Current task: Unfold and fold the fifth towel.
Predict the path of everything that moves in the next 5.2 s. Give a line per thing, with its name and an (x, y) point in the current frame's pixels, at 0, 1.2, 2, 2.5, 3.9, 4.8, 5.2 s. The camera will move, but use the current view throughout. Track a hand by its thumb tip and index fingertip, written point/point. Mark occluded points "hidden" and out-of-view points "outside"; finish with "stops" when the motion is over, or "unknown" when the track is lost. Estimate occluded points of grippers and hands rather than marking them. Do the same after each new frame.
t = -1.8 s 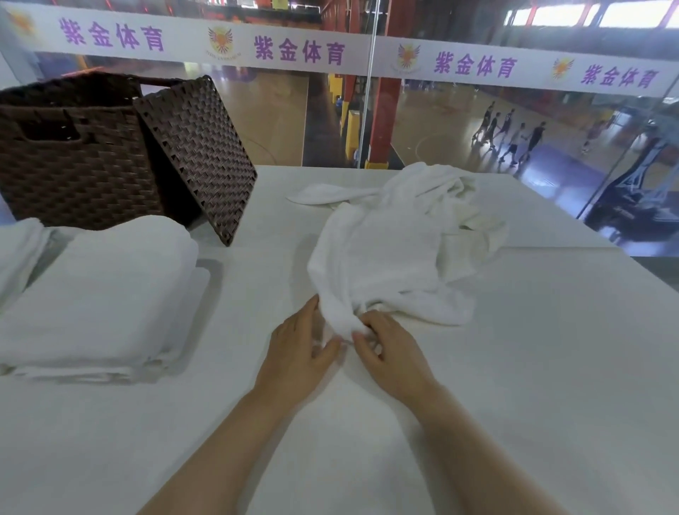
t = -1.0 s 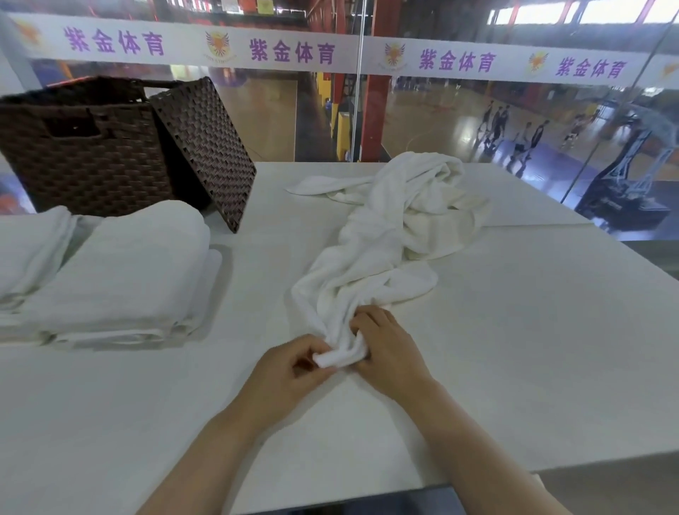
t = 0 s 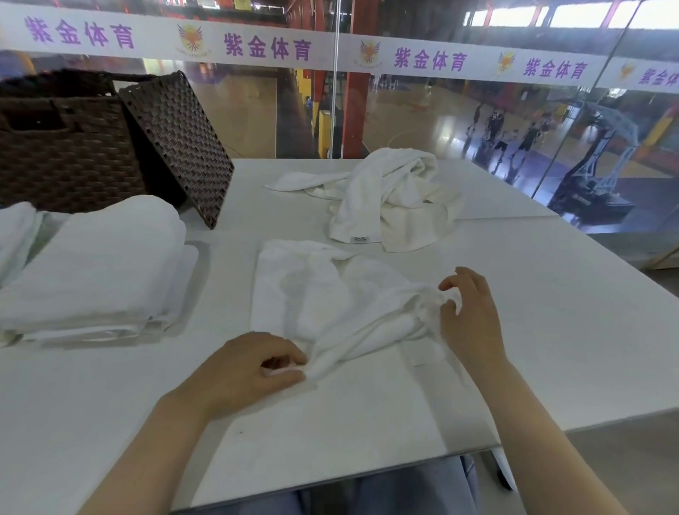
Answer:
small white towel: (334, 303) (348, 310) (377, 315) (397, 321) (404, 317) (380, 218) (405, 187)
left hand: (304, 371)/(304, 366) (226, 300)/(234, 289) (371, 332)/(359, 339) (392, 309)/(380, 281) (398, 255)/(405, 245) (277, 177)/(267, 173) (275, 206)/(280, 193)
right hand: (450, 305)/(443, 290) (509, 338)/(510, 357) (430, 305)/(412, 286) (462, 307)/(446, 292) (409, 248)/(405, 240) (475, 87)/(470, 91) outside

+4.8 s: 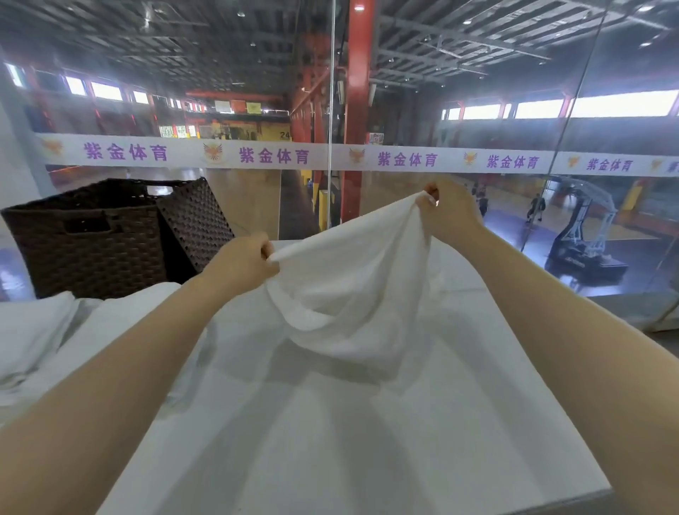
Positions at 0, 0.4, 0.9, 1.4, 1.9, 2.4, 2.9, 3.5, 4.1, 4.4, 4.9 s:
small white towel: (361, 292) (378, 267) (344, 277) (326, 258) (320, 225) (330, 380) (330, 370) (336, 376) (338, 378) (342, 385) (342, 385)
left hand: (276, 262)/(268, 260) (273, 286)/(278, 274) (248, 231)/(264, 252) (213, 159)/(213, 166) (199, 151)/(203, 154) (214, 399)/(216, 412) (231, 314)/(243, 320) (249, 336)/(260, 325) (321, 390)/(316, 360) (315, 397)/(306, 365) (288, 399)/(278, 369)
right hand: (426, 192)/(424, 193) (441, 129)/(439, 130) (449, 139)/(449, 140) (445, 151)/(442, 150) (430, 146)/(434, 145) (458, 396)/(452, 394) (433, 332)/(432, 334) (422, 344)/(421, 344) (410, 397)/(444, 410) (429, 381)/(444, 388) (431, 371)/(430, 362)

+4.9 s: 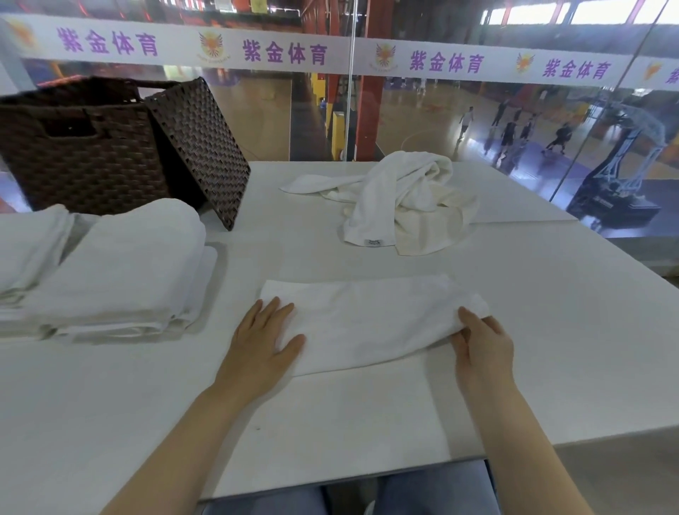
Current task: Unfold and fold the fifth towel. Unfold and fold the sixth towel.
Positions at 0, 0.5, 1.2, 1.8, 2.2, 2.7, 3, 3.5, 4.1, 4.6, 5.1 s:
small white towel: (361, 322) (314, 310) (299, 327) (308, 327) (314, 330) (244, 261) (119, 216) (114, 249) (72, 247) (102, 244) (102, 244)
left hand: (303, 333)/(292, 302) (251, 291)/(281, 286) (284, 321)/(278, 296) (292, 340)/(265, 302) (293, 347)/(282, 298) (209, 278)/(193, 224) (73, 234)/(46, 177) (64, 267)/(66, 245) (158, 236)/(167, 216) (320, 302)/(327, 281) (316, 307)/(323, 286)
right hand: (459, 313)/(458, 303) (281, 326)/(261, 301) (307, 327)/(312, 298) (329, 329)/(338, 302) (333, 339)/(342, 310) (276, 263)/(273, 234) (139, 215)/(146, 185) (124, 251)/(148, 223) (255, 273)/(267, 247) (400, 275)/(399, 258) (385, 246)/(383, 246)

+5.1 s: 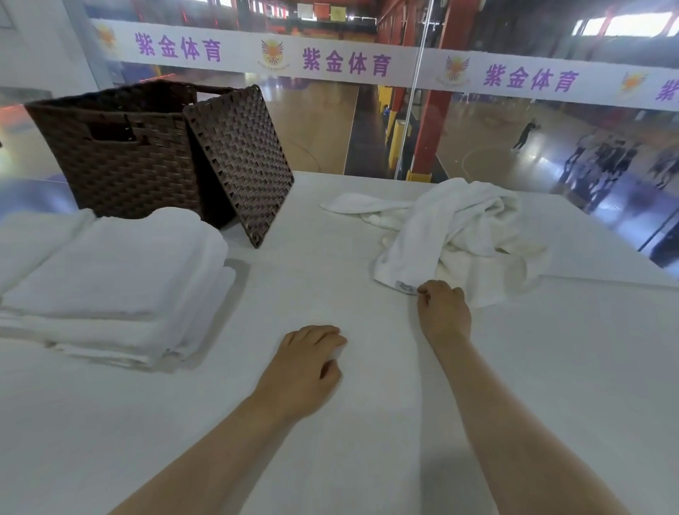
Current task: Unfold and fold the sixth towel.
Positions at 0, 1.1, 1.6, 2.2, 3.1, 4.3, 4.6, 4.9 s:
white towel with embossed lettering: (426, 228) (392, 289) (329, 315) (313, 366) (302, 372) (296, 390) (287, 406) (288, 406)
left hand: (332, 360)/(345, 335) (330, 441)/(328, 418) (222, 384)/(230, 392) (282, 381)/(298, 375) (268, 378)/(290, 359) (265, 372)/(266, 382) (257, 372)/(261, 374) (267, 380)/(262, 366)
right hand: (428, 293)/(425, 291) (406, 308)/(436, 302) (368, 347)/(368, 318) (363, 358)/(358, 376) (342, 374)/(324, 368) (311, 340)/(312, 352) (266, 377)/(270, 376) (267, 372)/(259, 369)

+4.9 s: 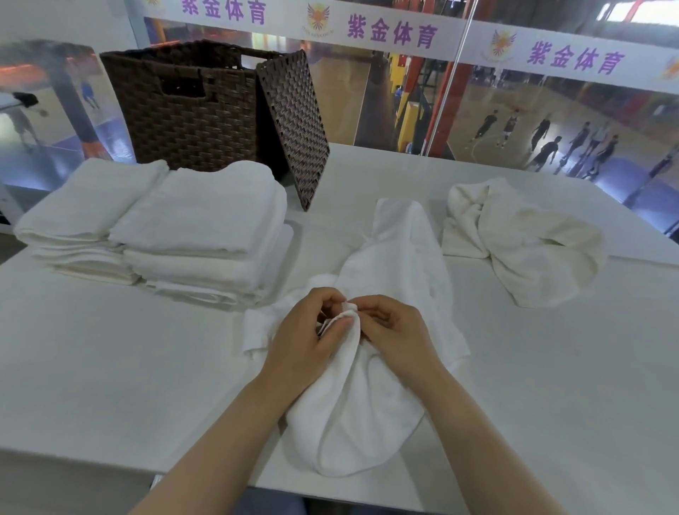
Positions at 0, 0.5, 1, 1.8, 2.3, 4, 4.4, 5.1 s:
white towel with embossed lettering: (366, 340) (371, 341) (372, 332) (367, 308) (379, 250) (420, 163) (450, 27) (403, 321)
left hand: (352, 315)/(349, 303) (345, 318)/(344, 313) (315, 294)/(312, 294) (279, 190)/(277, 192) (267, 52)/(265, 54) outside outside unknown
right hand: (352, 309)/(343, 306) (436, 329)/(429, 305) (434, 366)/(453, 377) (503, 316)/(503, 314) (596, 216)/(568, 243) outside outside (621, 414)/(585, 399)

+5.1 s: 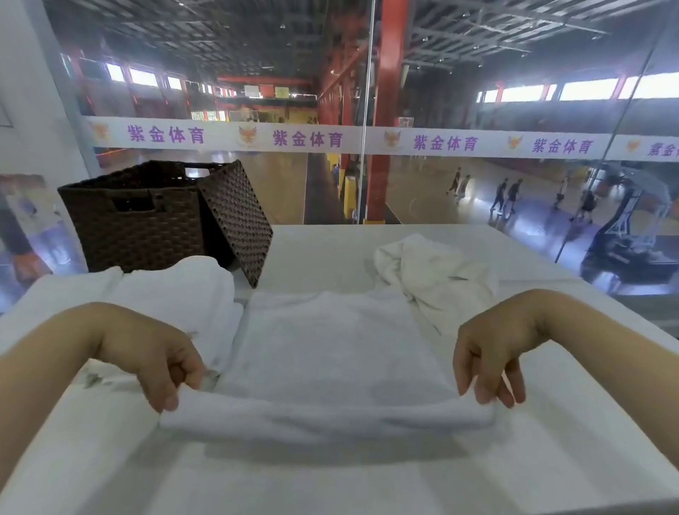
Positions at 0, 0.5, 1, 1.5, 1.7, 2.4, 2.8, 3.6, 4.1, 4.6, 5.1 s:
white towel with embossed lettering: (331, 366) (334, 377) (336, 342) (339, 349) (340, 352) (352, 388) (348, 391) (339, 393) (297, 377) (281, 394) (289, 394)
right hand: (486, 398)/(466, 395) (456, 343)/(455, 347) (422, 283)/(409, 288) (367, 334)/(371, 314) (370, 333)/(372, 315) (417, 346)/(430, 332) (442, 388)/(477, 419) (420, 351)/(437, 347) (276, 409)/(257, 365) (276, 385)/(262, 369) (301, 400)/(299, 375)

